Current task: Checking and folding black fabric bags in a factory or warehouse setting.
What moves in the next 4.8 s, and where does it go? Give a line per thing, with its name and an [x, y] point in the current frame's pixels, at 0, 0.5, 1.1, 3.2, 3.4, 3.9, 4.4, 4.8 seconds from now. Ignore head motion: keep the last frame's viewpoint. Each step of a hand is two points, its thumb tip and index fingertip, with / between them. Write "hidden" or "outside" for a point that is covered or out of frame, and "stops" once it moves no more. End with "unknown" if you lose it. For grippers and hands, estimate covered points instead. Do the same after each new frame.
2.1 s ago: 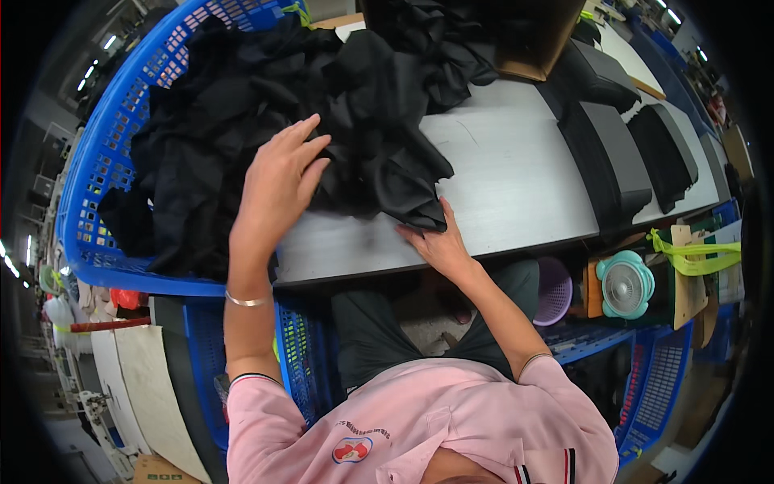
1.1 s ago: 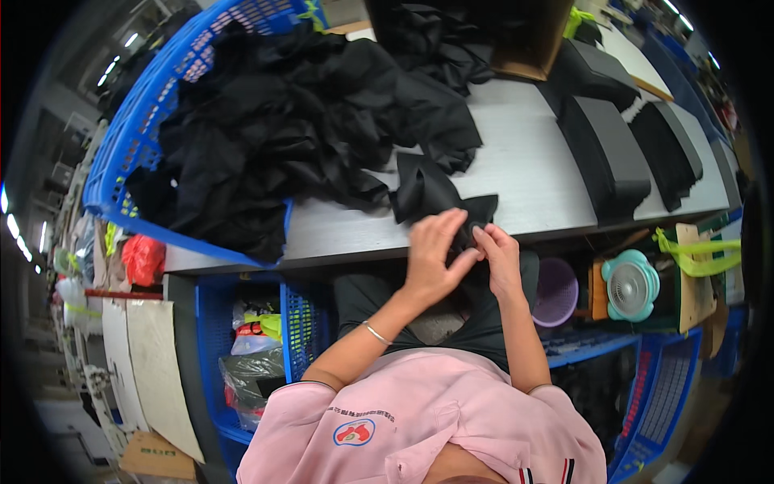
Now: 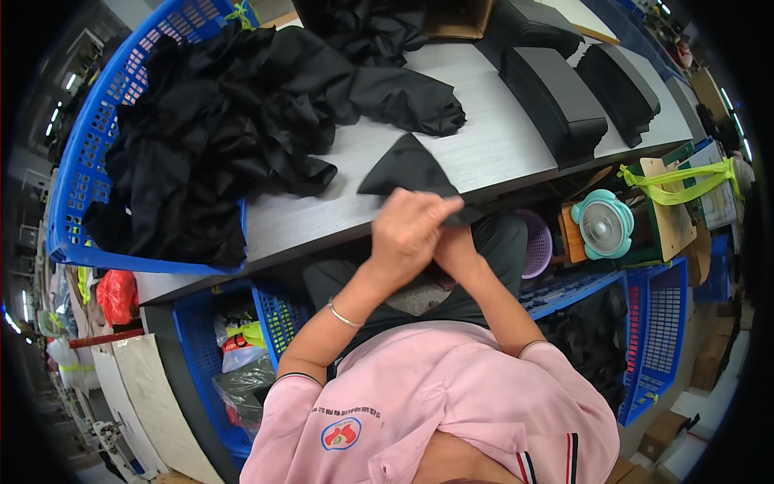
black fabric bag with strap: [411, 173] [447, 201] [395, 233] [421, 271] [370, 245] [373, 254] [388, 228] [381, 227]
left hand: [429, 223]/[452, 201] [457, 269]/[471, 255] [347, 129]/[358, 132] [394, 257]/[408, 246] [371, 189]/[375, 165] [397, 239]/[386, 201] [384, 252]/[391, 226] [356, 230]/[384, 207]
right hand: [421, 231]/[415, 221] [431, 145]/[422, 130] [378, 214]/[384, 197] [362, 255]/[362, 261] [417, 251]/[413, 257] [407, 237]/[414, 240] [442, 162]/[430, 162] [425, 200]/[427, 174]

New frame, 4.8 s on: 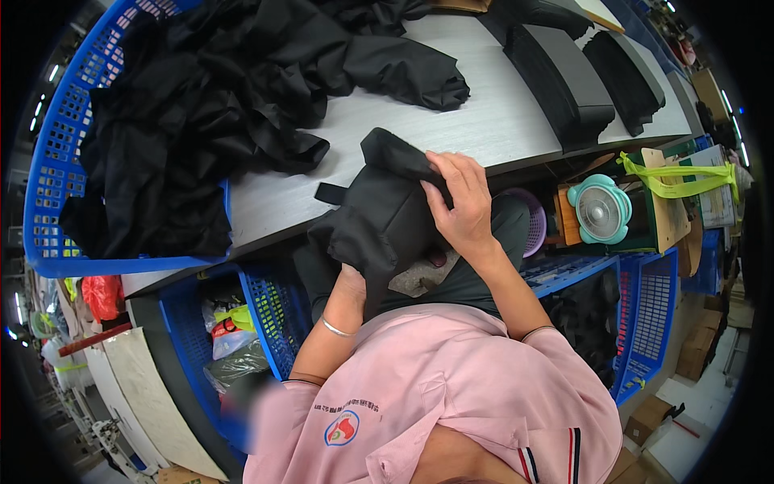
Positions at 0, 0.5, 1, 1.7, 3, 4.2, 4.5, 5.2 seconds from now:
black fabric bag with strap: [382, 208] [383, 207] [381, 163] [406, 142] [399, 130] stops
dark grey stiff insert panel: [572, 65] [572, 65] [572, 65] [572, 65] [572, 65] [576, 63] [428, 155] [406, 202]
left hand: [354, 212]/[384, 186] [376, 224]/[397, 200] [340, 184]/[360, 173] [367, 146]/[376, 136] [375, 186]/[381, 169] [462, 161]/[461, 132] [422, 191]/[453, 171] [433, 216]/[438, 197]
right hand: [432, 181]/[436, 154] [434, 190]/[435, 174] [465, 140]/[454, 140] [443, 159]/[434, 150] [461, 143]/[461, 133] [572, 94]/[576, 102] [464, 224]/[464, 224] [468, 251]/[468, 256]

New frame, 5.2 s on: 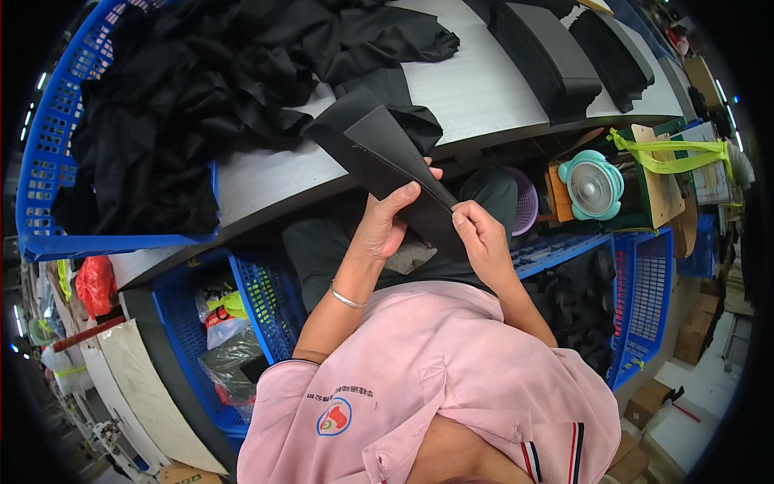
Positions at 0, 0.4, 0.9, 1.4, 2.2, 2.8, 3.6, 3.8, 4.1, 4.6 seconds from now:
black fabric bag with strap: [389, 97] [389, 97] [385, 99] [400, 108] [423, 109] [426, 115] [424, 113] [413, 109] [402, 115] [408, 111]
dark grey stiff insert panel: [389, 169] [443, 177] [433, 193] hidden hidden hidden hidden hidden hidden hidden
left hand: [417, 180]/[421, 163] [442, 189]/[438, 179] [364, 152]/[371, 120] [412, 189]/[450, 154] [424, 205]/[392, 149] [403, 196]/[408, 153] [393, 198]/[390, 159] [363, 191]/[362, 161] [371, 192]/[377, 179] [403, 192]/[409, 197]
right hand: [455, 219]/[456, 224] [464, 224]/[466, 192] [453, 222]/[454, 191] [438, 187]/[434, 170] [443, 129]/[435, 116] [449, 131]/[436, 121] [444, 138]/[431, 126] [416, 154]/[417, 133] [397, 177]/[393, 165] [395, 173]/[390, 155]

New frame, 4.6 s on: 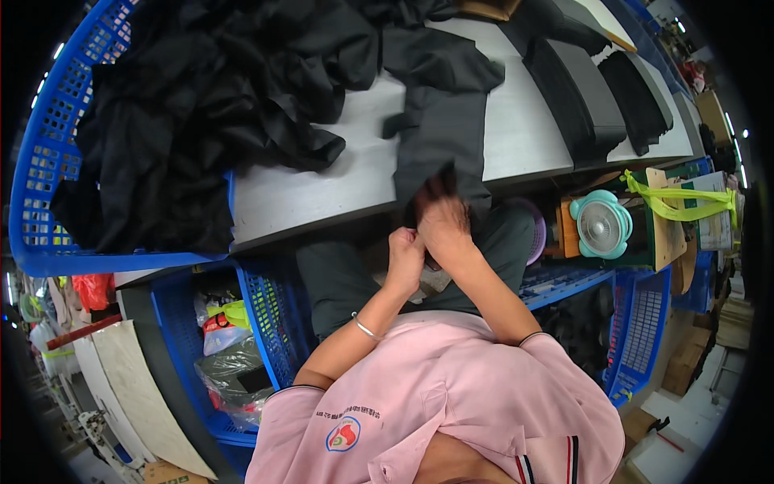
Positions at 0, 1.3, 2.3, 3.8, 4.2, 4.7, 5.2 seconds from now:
black fabric bag with strap: [441, 148] [409, 227] [422, 241] [563, 458] [518, 446] [527, 436] hidden
left hand: [424, 225]/[430, 231] [377, 250]/[376, 218] [408, 253]/[409, 235] [446, 291]/[445, 278] [453, 304]/[454, 292] [443, 313]/[444, 302] [434, 302]/[436, 290]
right hand: [417, 205]/[413, 186] [456, 222]/[451, 229] [443, 254]/[443, 246] [567, 470]/[569, 467] [521, 434]/[520, 442] [534, 420]/[539, 420] [535, 396]/[535, 397]

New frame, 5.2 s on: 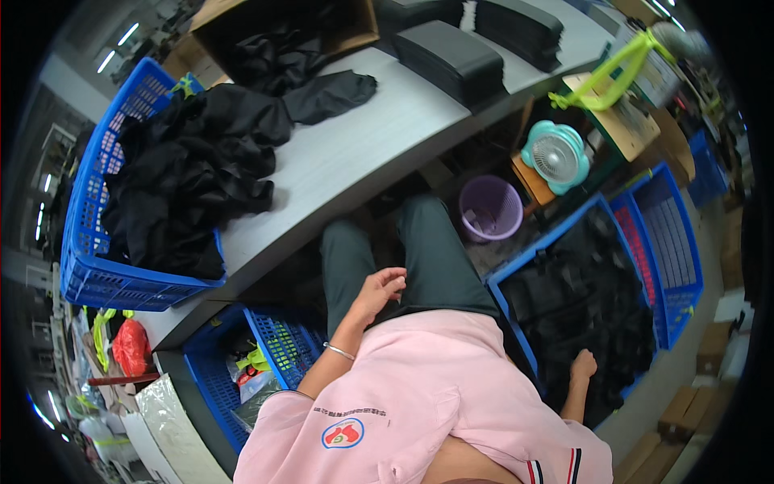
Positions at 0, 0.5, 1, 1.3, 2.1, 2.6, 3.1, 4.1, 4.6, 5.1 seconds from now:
black fabric bag with strap: [329, 97] [329, 97] [324, 120] [331, 127] [339, 120] [330, 129] [332, 164] [380, 160] [378, 216] [376, 218]
left hand: [404, 280]/[406, 272] [388, 270]/[395, 260] [349, 152]/[338, 134] [363, 145]/[350, 132] [360, 130]/[360, 126] [362, 140]/[354, 140] [392, 164]/[395, 154] [363, 126]/[368, 128] [352, 161]/[361, 170] [341, 211]/[356, 203]
right hand: [578, 354]/[579, 356] [396, 109]/[399, 100] [358, 139]/[358, 135] [369, 156]/[366, 149] [369, 157]/[363, 146] [350, 164]/[359, 169] [372, 183]/[375, 181] [392, 187]/[385, 187] [379, 182]/[382, 173] [375, 177]/[378, 183]

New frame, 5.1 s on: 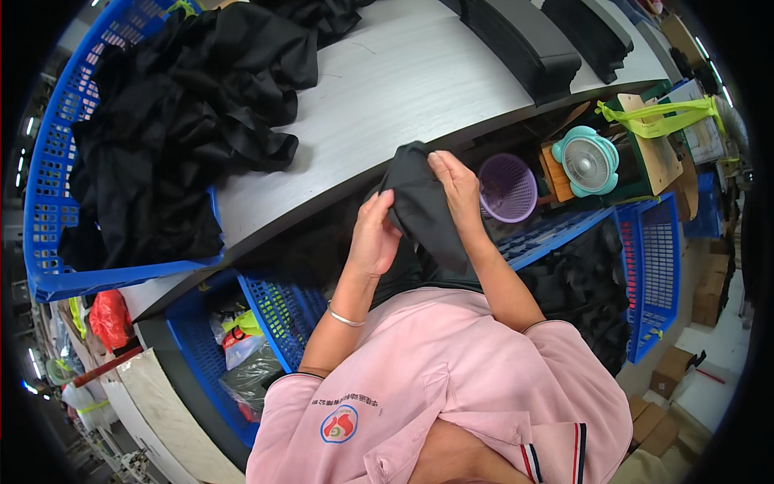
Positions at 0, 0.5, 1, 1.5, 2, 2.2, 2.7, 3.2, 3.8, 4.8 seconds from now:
black fabric bag with strap: [421, 203] [430, 192] [417, 163] [409, 195] [389, 209] [386, 222] [372, 184] [372, 205] [395, 87] [408, 115]
left hand: [386, 192]/[404, 184] [373, 196]/[404, 183] [411, 208]/[414, 203] [417, 242]/[415, 199] [392, 259]/[386, 224] [379, 252]/[372, 220] [324, 209]/[357, 182] [346, 202]/[373, 184] [352, 168]/[339, 149] [396, 151]/[403, 125]
right hand: [433, 157]/[430, 162] [406, 225]/[396, 222] [427, 209]/[425, 211] [420, 221]/[409, 216] [430, 184]/[437, 166] [427, 210]/[425, 210] [443, 148]/[439, 124] [436, 207]/[427, 198] [466, 85]/[469, 71] [419, 106]/[413, 97]

